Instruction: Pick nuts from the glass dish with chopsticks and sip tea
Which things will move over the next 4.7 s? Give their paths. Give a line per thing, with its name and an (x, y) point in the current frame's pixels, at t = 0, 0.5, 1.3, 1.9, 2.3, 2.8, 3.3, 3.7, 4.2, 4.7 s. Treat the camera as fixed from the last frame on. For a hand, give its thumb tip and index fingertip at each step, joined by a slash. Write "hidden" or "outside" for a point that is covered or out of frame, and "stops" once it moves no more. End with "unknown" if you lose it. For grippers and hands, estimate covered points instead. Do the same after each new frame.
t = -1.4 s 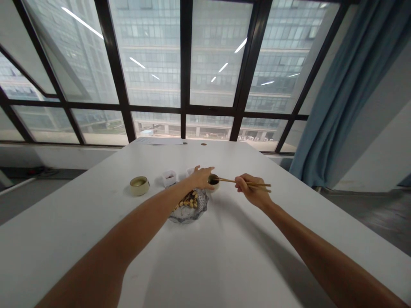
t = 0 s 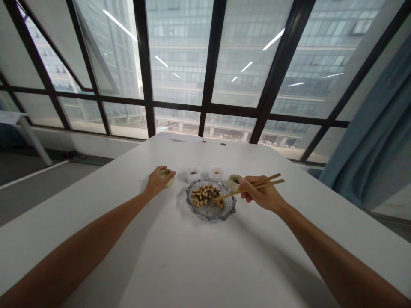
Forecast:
pair of wooden chopsticks: (249, 188) (250, 187) (242, 192) (251, 192) (252, 194) (262, 186) (256, 182) (261, 177) (247, 186) (246, 189)
green ceramic cup with pale nuts: (167, 177) (170, 177) (175, 181) (169, 177) stops
left hand: (174, 172)/(167, 168) (179, 179)/(171, 169) (181, 190)/(181, 172) (179, 178)/(174, 164) (192, 178)/(195, 163) (212, 174)/(209, 159) (215, 178)/(220, 161) (213, 177)/(213, 163) (176, 170)/(172, 166) (174, 174)/(168, 168)
right hand: (238, 179)/(241, 193) (241, 176)/(241, 190) (247, 179)/(243, 191) (258, 180)/(248, 189) (257, 182)/(246, 192) (273, 175)/(260, 184) (261, 172)/(250, 180) (265, 163)/(254, 177) (235, 180)/(238, 190) (235, 184)/(238, 194)

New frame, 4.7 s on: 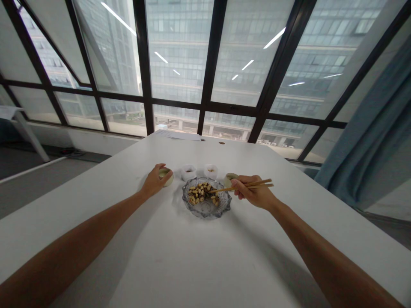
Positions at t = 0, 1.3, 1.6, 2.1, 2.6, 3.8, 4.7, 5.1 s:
pair of wooden chopsticks: (241, 187) (247, 183) (252, 176) (255, 173) (255, 173) (240, 176) (243, 182) (242, 190)
green ceramic cup with pale nuts: (165, 176) (169, 177) (164, 175) (157, 172) (157, 172) (162, 174) stops
left hand: (171, 172)/(165, 166) (176, 183)/(172, 169) (171, 176)/(162, 167) (192, 176)/(191, 161) (190, 176)/(195, 161) (171, 172)/(167, 166) (170, 172)/(163, 166) (172, 176)/(163, 166)
right hand: (230, 182)/(233, 192) (244, 171)/(237, 183) (255, 162)/(246, 174) (261, 161)/(251, 171) (262, 160)/(251, 171) (232, 166)/(232, 179) (230, 175)/(236, 187) (244, 178)/(240, 188)

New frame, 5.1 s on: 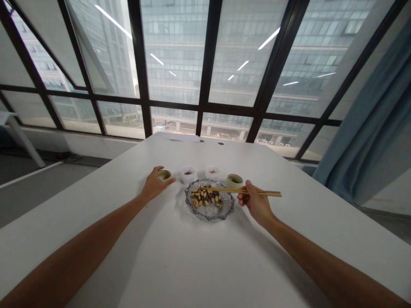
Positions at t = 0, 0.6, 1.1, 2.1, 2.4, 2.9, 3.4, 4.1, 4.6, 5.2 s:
pair of wooden chopsticks: (245, 191) (251, 200) (250, 219) (287, 188) (284, 190) (269, 193) (266, 199) (254, 193) (253, 198) (251, 203)
left hand: (174, 179)/(164, 169) (176, 185)/(170, 171) (174, 184)/(169, 172) (228, 185)/(225, 167) (236, 191)/(235, 177) (235, 190)/(234, 176) (207, 171)/(207, 163) (169, 178)/(162, 167) (169, 184)/(161, 173) (172, 190)/(166, 174)
right hand: (247, 179)/(242, 189) (256, 190)/(246, 198) (244, 211)/(236, 218) (296, 177)/(280, 184) (290, 179)/(275, 187) (263, 186)/(260, 196) (257, 185)/(254, 203) (256, 179)/(251, 192) (259, 186)/(252, 196) (256, 192)/(246, 201)

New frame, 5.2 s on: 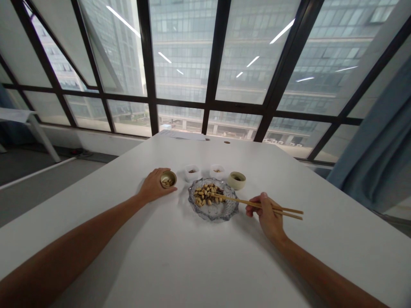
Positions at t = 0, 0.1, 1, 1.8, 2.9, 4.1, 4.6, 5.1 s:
pair of wooden chopsticks: (257, 204) (258, 205) (270, 187) (257, 175) (252, 190) (260, 206) (254, 222) (260, 217)
left hand: (176, 188)/(170, 172) (176, 187)/(170, 172) (199, 168)/(193, 156) (217, 175)/(216, 161) (164, 165)/(165, 169) (176, 182)/(169, 170) (177, 183)/(171, 171) (175, 180)/(170, 170)
right hand: (262, 193)/(251, 202) (263, 193)/(251, 202) (280, 176)/(266, 185) (256, 163)/(247, 174) (236, 186)/(241, 195) (259, 194)/(251, 202) (247, 219)/(240, 223) (252, 205)/(245, 212)

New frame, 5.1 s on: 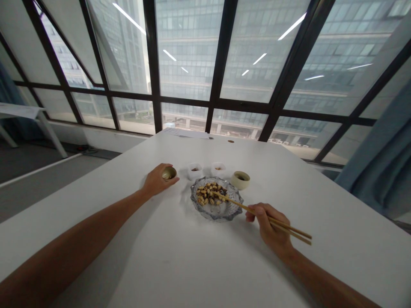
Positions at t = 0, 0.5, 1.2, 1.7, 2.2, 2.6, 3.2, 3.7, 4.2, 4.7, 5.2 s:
pair of wooden chopsticks: (265, 217) (263, 202) (263, 198) (296, 190) (282, 192) (283, 196) (255, 200) (269, 199) (264, 203) (262, 207) (265, 204)
left hand: (178, 178)/(172, 168) (178, 175)/(175, 165) (198, 174)/(194, 159) (239, 186)/(242, 167) (240, 186)/(243, 168) (219, 168)/(219, 161) (171, 166)/(169, 163) (174, 171)/(170, 167) (174, 172)/(169, 166) stops
right hand: (256, 205)/(249, 211) (267, 191)/(257, 199) (271, 187)/(260, 195) (303, 178)/(288, 185) (274, 184)/(269, 192) (277, 181)/(267, 194) (239, 191)/(248, 207) (271, 185)/(261, 195) (269, 192)/(259, 201) (266, 194)/(255, 203) (272, 192)/(259, 201)

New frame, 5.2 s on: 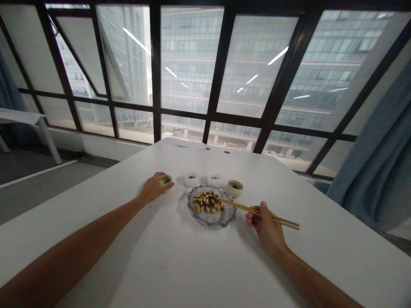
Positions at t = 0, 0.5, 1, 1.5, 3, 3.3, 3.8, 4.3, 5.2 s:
pair of wooden chopsticks: (257, 212) (255, 225) (257, 225) (261, 217) (254, 210) (260, 209) (261, 207) (258, 206) (251, 226)
right hand: (263, 201)/(251, 210) (253, 220)/(244, 224) (253, 215)/(243, 220) (262, 206)/(250, 212) (241, 202)/(240, 211) (254, 196)/(246, 209) (253, 194)/(248, 205) (267, 195)/(254, 203) (248, 218)/(238, 223)

